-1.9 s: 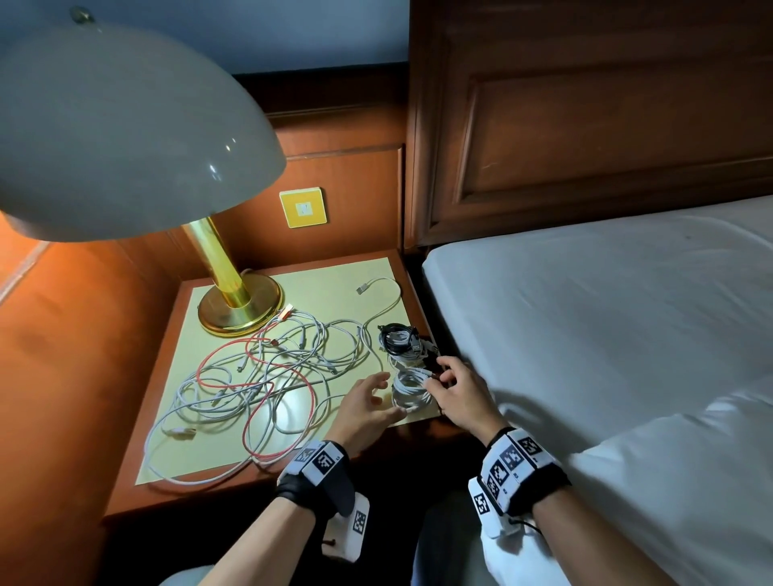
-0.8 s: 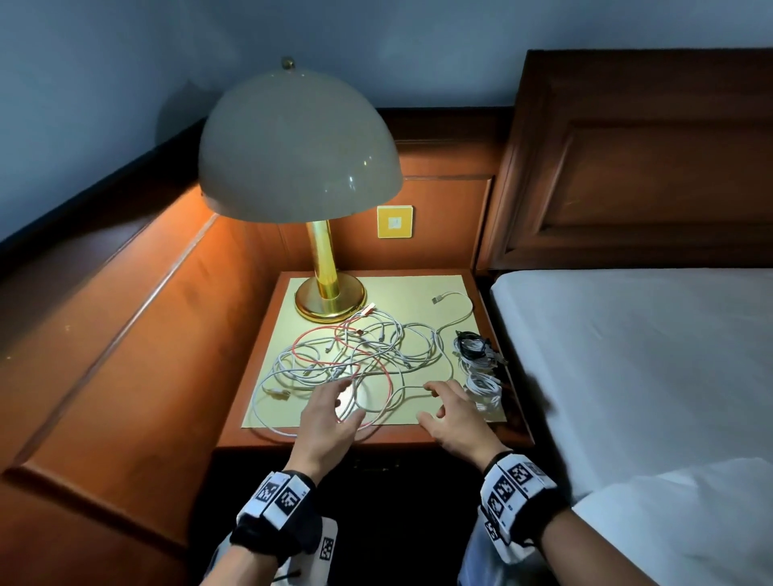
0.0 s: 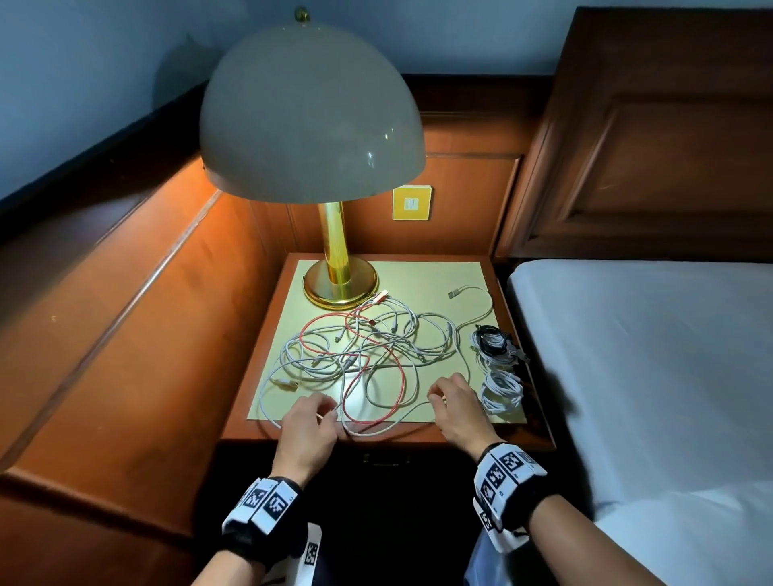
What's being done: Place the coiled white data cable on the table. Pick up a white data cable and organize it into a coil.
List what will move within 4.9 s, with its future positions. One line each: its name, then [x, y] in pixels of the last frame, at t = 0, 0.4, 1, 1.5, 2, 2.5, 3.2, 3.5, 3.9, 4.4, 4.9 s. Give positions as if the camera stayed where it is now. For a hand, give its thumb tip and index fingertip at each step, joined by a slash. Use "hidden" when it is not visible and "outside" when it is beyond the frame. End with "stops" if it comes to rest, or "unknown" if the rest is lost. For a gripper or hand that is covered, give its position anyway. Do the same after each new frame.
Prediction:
long white data cable: [393, 424] [387, 429] [389, 396] [387, 381] [367, 410] [387, 413] [375, 397] [379, 410] [396, 420] [424, 479] [441, 531]
left hand: [333, 410]/[334, 407] [331, 386]/[333, 385] [348, 411]/[346, 387] [361, 405]/[367, 398] [337, 451]/[346, 441] [380, 425]/[382, 424] [366, 465]/[368, 472] [377, 470]/[381, 476] [366, 434]/[381, 420] [400, 495]/[415, 501] [420, 489]/[443, 493]
right hand: [432, 392]/[432, 398] [437, 408]/[431, 405] [421, 387]/[418, 384] [414, 399]/[407, 383] [415, 392]/[406, 380] [412, 410]/[394, 381] [439, 401]/[430, 385] [438, 424]/[432, 415] [448, 448]/[441, 443] [484, 469]/[473, 462] [436, 471]/[458, 495]

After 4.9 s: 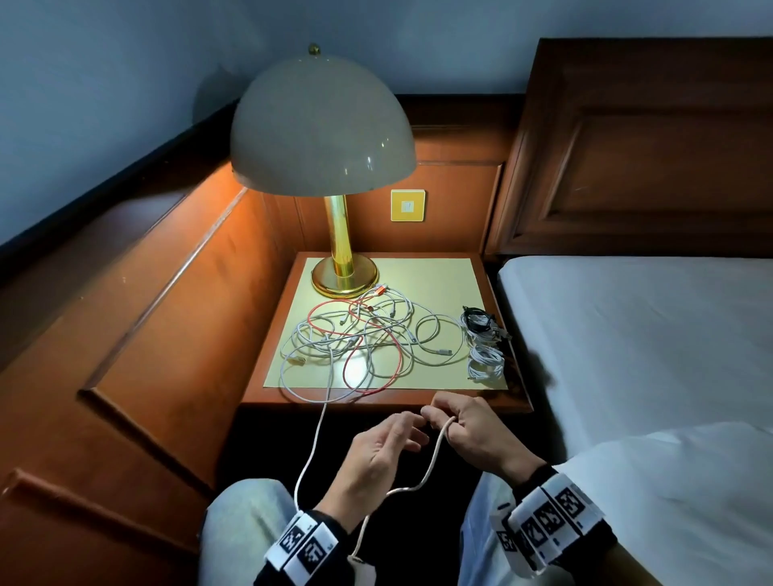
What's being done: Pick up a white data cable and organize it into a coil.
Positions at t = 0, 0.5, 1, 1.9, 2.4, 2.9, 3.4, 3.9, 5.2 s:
long white data cable: [429, 465] [406, 414] [403, 414] [411, 422] [413, 413] [413, 419] [411, 427] [412, 360] [412, 388]
left hand: [408, 414]/[427, 422] [401, 419]/[408, 430] [407, 420]/[411, 438] [400, 404]/[392, 416] [401, 416]/[408, 432] [400, 428]/[388, 446] [390, 395]/[388, 413] [382, 412]/[380, 429] [390, 390]/[393, 409]
right hand: [422, 409]/[440, 426] [428, 419]/[426, 433] [420, 385]/[393, 389] [413, 411]/[407, 434] [415, 389]/[402, 386] [415, 400]/[417, 406] [405, 406]/[396, 426] [430, 333]/[416, 326] [417, 373]/[399, 383]

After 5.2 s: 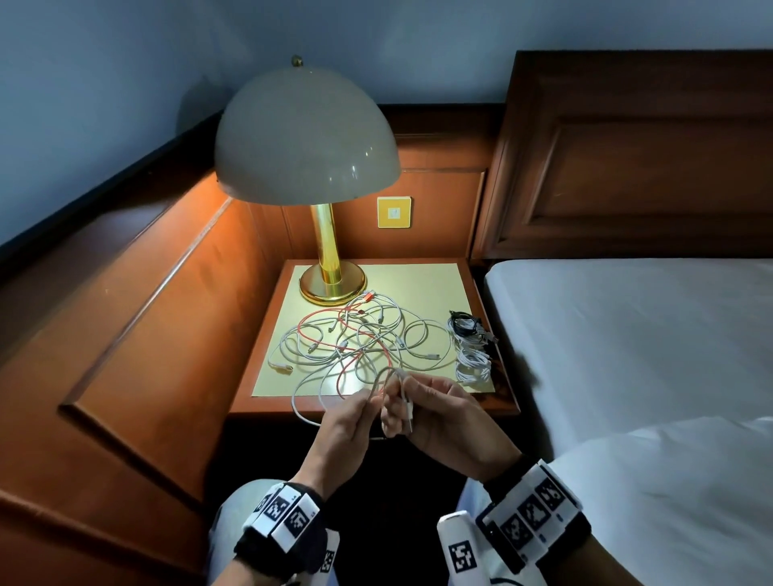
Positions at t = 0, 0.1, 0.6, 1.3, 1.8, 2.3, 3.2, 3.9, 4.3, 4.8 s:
long white data cable: [399, 393] [401, 374] [398, 353] [392, 372] [407, 359] [401, 395] [392, 371] [385, 400] [392, 401] [395, 393]
left hand: [377, 396]/[381, 414] [372, 399]/[373, 414] [381, 401]/[373, 419] [387, 415]/[383, 432] [377, 414]/[371, 429] [373, 370]/[377, 381] [378, 401]/[376, 414] [381, 396]/[372, 397] [335, 376]/[330, 361] [351, 377]/[345, 357]
right hand: [402, 378]/[384, 388] [407, 359]/[387, 366] [402, 336]/[393, 344] [407, 356]/[393, 353] [413, 346]/[407, 357] [397, 400]/[395, 411] [382, 386]/[384, 386] [380, 411]/[386, 424] [385, 412]/[393, 428] [391, 407]/[395, 424]

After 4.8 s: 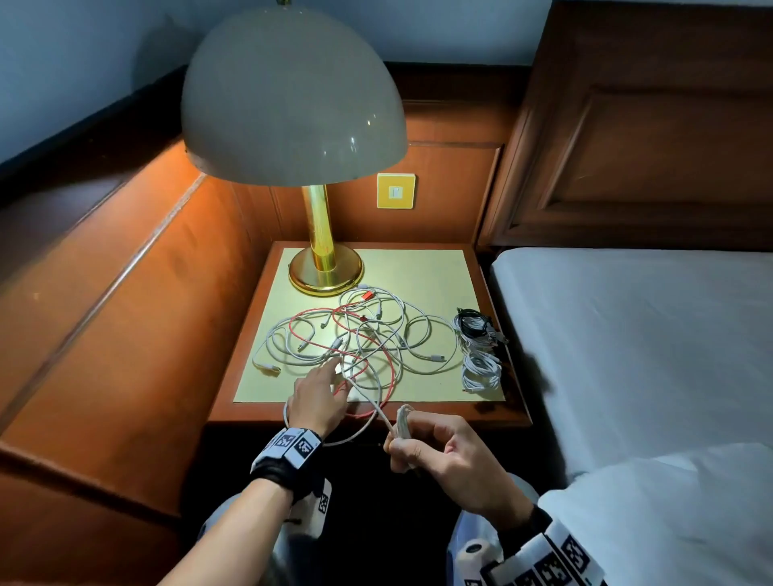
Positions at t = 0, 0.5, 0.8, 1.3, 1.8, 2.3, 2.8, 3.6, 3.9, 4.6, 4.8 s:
long white data cable: [400, 422] [418, 431] [413, 427] [413, 395] [376, 358] [371, 367] [370, 366] [382, 386] [381, 387] [380, 378] [379, 376]
left hand: [346, 381]/[339, 358] [354, 379]/[340, 348] [352, 371]/[347, 355] [308, 410]/[332, 379] [290, 437]/[337, 404] [353, 373]/[345, 382] [349, 374]/[345, 384] [336, 487]/[319, 491] [314, 389]/[301, 389] [319, 375]/[315, 382] [317, 378]/[313, 393]
right hand: [395, 439]/[400, 460] [415, 446]/[418, 466] [406, 441]/[415, 464] [408, 405]/[420, 425] [371, 367]/[381, 382] [369, 376]/[382, 386] stops

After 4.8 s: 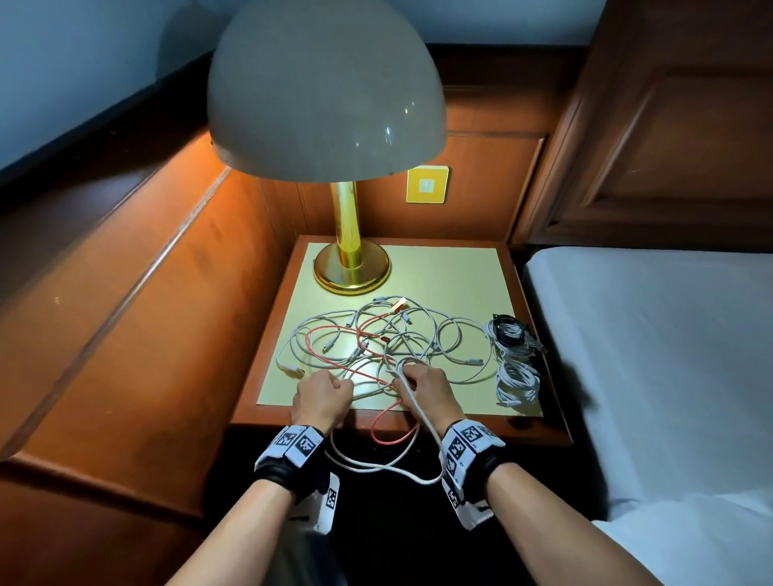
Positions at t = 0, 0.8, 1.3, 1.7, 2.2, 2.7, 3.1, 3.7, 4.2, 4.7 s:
long white data cable: [407, 384] [382, 485] [379, 381] [372, 375] [364, 369] [361, 369] [368, 362] [400, 324] [425, 363] [449, 409]
left hand: [342, 384]/[338, 400] [294, 445]/[300, 455] [314, 414]/[316, 422] [298, 394]/[303, 401] [286, 392]/[291, 398] [281, 392]/[286, 397] [274, 400]/[278, 404] [272, 406]/[275, 407] [291, 413]/[296, 419] [330, 433]/[330, 439]
right hand: [397, 380]/[404, 392] [411, 368]/[422, 390] [368, 400]/[387, 410] [365, 388]/[374, 394] [378, 378]/[369, 366] [364, 384]/[360, 378] [376, 369]/[370, 368] [390, 332]/[395, 343] [416, 371]/[424, 380] [438, 409]/[441, 418]

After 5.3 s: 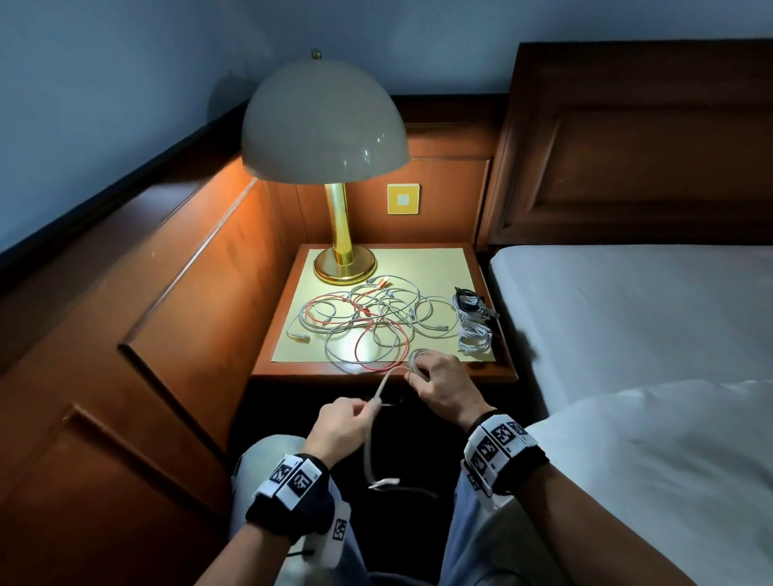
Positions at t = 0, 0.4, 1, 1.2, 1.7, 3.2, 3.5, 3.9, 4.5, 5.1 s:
long white data cable: [411, 366] [414, 382] [411, 402] [409, 385] [427, 341] [427, 345] [425, 337] [427, 385] [418, 383] [416, 381]
left hand: [378, 398]/[370, 428] [394, 378]/[398, 370] [401, 361]/[409, 369] [407, 376]/[419, 376] [410, 384]/[415, 392] [421, 381]/[430, 383] [422, 383]/[427, 388] [403, 372]/[406, 367] [407, 356]/[413, 350] [402, 362]/[404, 350]
right hand: [407, 375]/[425, 384] [407, 390]/[415, 403] [408, 389]/[388, 390] [409, 369]/[389, 368] [413, 356]/[414, 354] [428, 327]/[411, 331] [410, 344]/[418, 355] [412, 377]/[416, 396] [421, 356]/[412, 359] [425, 344]/[413, 362]

